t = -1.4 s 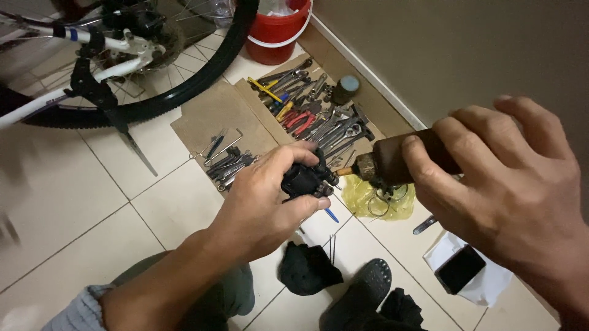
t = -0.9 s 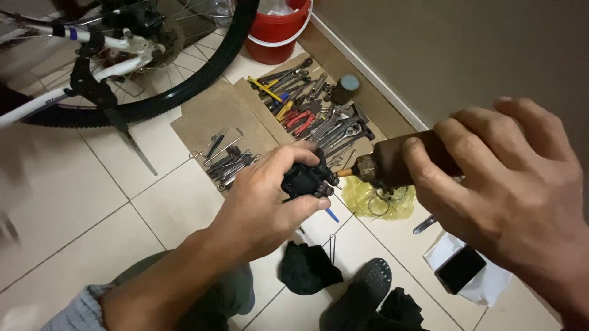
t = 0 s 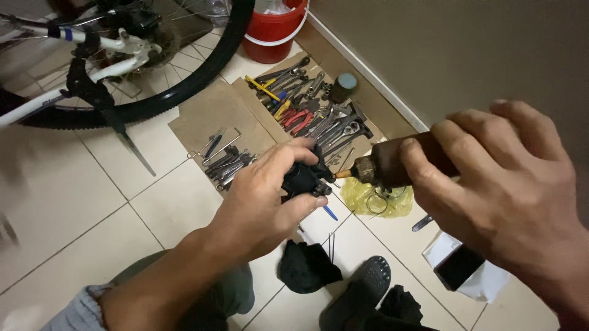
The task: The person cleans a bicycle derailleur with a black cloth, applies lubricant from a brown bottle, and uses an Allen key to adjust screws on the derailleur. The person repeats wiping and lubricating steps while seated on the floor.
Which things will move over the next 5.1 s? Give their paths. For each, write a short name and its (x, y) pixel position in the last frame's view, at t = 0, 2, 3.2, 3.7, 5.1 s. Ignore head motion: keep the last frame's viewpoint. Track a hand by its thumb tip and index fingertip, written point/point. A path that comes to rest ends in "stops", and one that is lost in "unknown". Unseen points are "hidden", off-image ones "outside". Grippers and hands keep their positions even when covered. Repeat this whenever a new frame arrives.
black bicycle derailleur: (306, 176) hidden (276, 168) (279, 182) (302, 192)
brown lubricant bottle: (403, 161) (364, 126) (374, 139) stops
black wiping cloth: (307, 267) (307, 267) (324, 196) (335, 177) (366, 191)
right hand: (418, 141)/(408, 145) (362, 146)/(379, 139) (332, 210)/(325, 198) (331, 192)/(336, 159) (343, 199)/(353, 166)

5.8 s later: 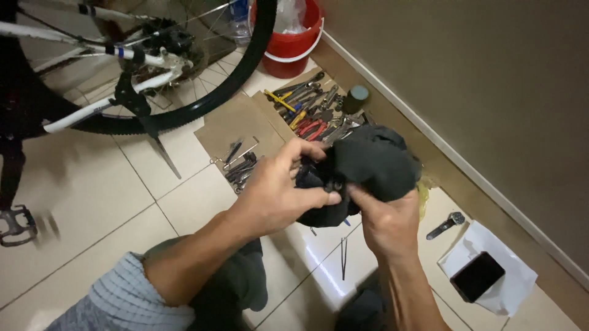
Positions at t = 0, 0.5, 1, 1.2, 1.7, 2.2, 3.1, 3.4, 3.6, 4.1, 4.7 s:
black bicycle derailleur: (317, 175) (318, 172) (315, 185) (317, 181) (310, 160) (313, 174) (313, 158) (302, 154) (298, 152) (298, 130) (297, 138)
brown lubricant bottle: (385, 144) (385, 144) (385, 144) (385, 144) (385, 144) (385, 144) (385, 144) (385, 144) (387, 138) (385, 138) (389, 119)
black wiping cloth: (368, 169) (371, 165) (363, 171) (376, 170) (348, 185) (345, 195) (321, 254) stops
left hand: (336, 197)/(323, 157) (338, 195)/(320, 149) (341, 211)/(329, 161) (338, 161)/(328, 154) (329, 147)/(316, 147) (323, 153)/(307, 150) (316, 146)/(312, 150) (314, 129)/(314, 130) (308, 132)/(310, 129) (321, 124)/(328, 112) (294, 121)/(295, 128)
right hand: (352, 181)/(365, 153) (363, 177)/(369, 143) (356, 197)/(366, 170) (387, 169)/(399, 140) (329, 194)/(335, 173) (359, 180)/(366, 167) (364, 189)/(374, 193) (377, 155)/(394, 159) (375, 146)/(391, 149) (370, 148)/(384, 147) (388, 156)/(402, 120)

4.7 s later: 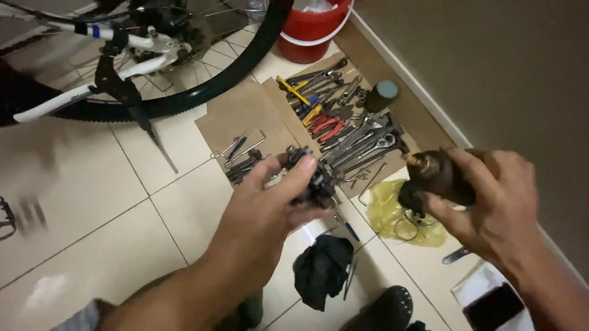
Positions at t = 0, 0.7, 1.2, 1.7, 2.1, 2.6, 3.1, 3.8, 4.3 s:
black bicycle derailleur: (311, 178) (327, 211) (329, 217) (331, 223) (332, 223) (335, 222) (336, 224) stops
brown lubricant bottle: (446, 176) (510, 316) outside outside outside outside outside outside outside
left hand: (309, 161)/(310, 160) (329, 178)/(323, 177) (335, 182)/(324, 185) (338, 188)/(325, 187) (339, 189)/(324, 185) (342, 187)/(326, 183) (343, 191)/(327, 184) (346, 194)/(332, 188) (349, 193)/(333, 187)
right hand: (427, 205)/(450, 156) (480, 240)/(483, 206) (486, 230)/(463, 221) (465, 221)/(455, 229) (454, 224)/(450, 234) (482, 233)/(458, 236) (488, 241)/(465, 241) (503, 244)/(469, 245) (512, 256)/(470, 244)

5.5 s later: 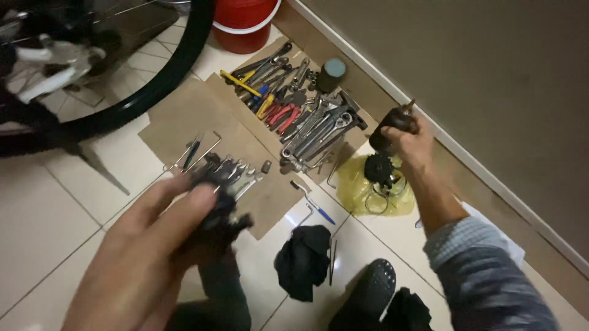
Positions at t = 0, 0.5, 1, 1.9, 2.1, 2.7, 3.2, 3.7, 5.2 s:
black bicycle derailleur: (216, 213) (223, 177) (229, 143) (240, 217) (248, 213) (265, 239) (274, 237) (267, 204) (267, 248)
brown lubricant bottle: (392, 130) (371, 122) (365, 129) stops
black wiping cloth: (303, 261) (303, 261) (303, 261) (306, 222) (275, 230) (291, 261) (294, 275) (358, 240) (285, 318)
right hand: (385, 130)/(402, 113) (362, 125)/(380, 117) (365, 141)/(387, 133) (356, 220)/(354, 216) (300, 251)/(299, 185) (312, 253)/(314, 216) (317, 254)/(327, 239) (367, 242)/(371, 185) (296, 266)/(301, 288)

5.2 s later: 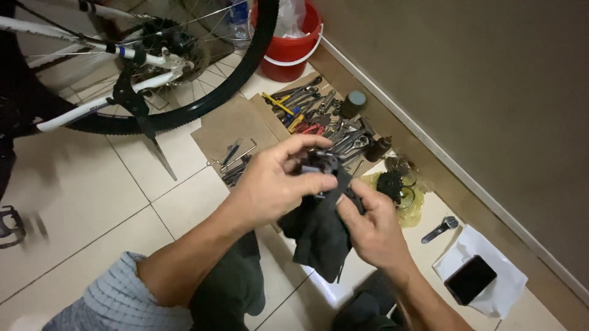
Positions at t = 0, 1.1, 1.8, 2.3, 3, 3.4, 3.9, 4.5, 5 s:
black bicycle derailleur: (319, 167) (307, 159) (326, 165) (332, 167) (333, 160) (314, 162) (306, 164) (301, 159) (308, 151)
black wiping cloth: (320, 230) (337, 199) (343, 204) (340, 216) (352, 208) (328, 209) (294, 271) stops
silver Z-shaped Allen key: (313, 222) (313, 222) (313, 222) (313, 222) (313, 222) (313, 222) (313, 222) (314, 211) (339, 170)
left hand: (338, 189)/(330, 145) (310, 127)/(296, 144) (333, 145)/(305, 145) (342, 157)/(312, 155) (339, 144)/(311, 142) (319, 151)/(307, 148) (304, 160)/(294, 148) (298, 153)/(294, 150) (303, 146)/(303, 136)
right hand: (332, 191)/(333, 210) (363, 158)/(359, 145) (357, 166)/(352, 155) (360, 178)/(353, 170) (365, 180)/(358, 173) (355, 192)/(349, 189) (317, 261)/(321, 268) (317, 225)/(317, 227) (338, 183)/(337, 188)

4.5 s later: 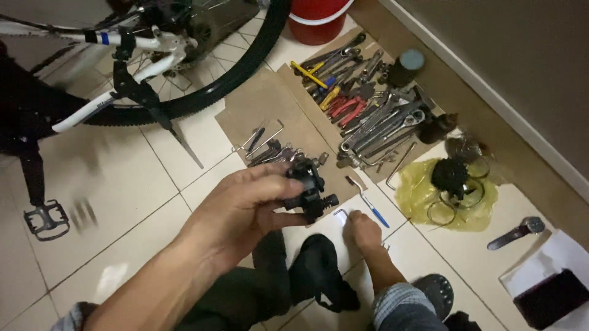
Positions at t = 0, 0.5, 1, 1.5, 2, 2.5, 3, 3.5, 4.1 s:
black bicycle derailleur: (308, 188) (317, 180) (363, 225) (365, 235) (374, 235) (382, 251) (385, 256) (389, 268) (398, 284)
silver Z-shaped Allen key: (344, 213) (363, 208) hidden hidden hidden hidden hidden hidden hidden
left hand: (302, 184)/(301, 172) (305, 180)/(313, 152) (357, 224)/(366, 182) (359, 217)/(381, 199) (365, 214)/(386, 208) (377, 233)/(396, 229) (379, 238)/(399, 233) (390, 279)/(402, 213) (402, 313)/(421, 225)
right hand: (351, 222)/(352, 222) (371, 194)/(370, 201) (459, 284)/(448, 276) outside outside (454, 327)/(466, 299) (457, 329)/(462, 321) (451, 319)/(456, 315) (440, 311)/(443, 309)

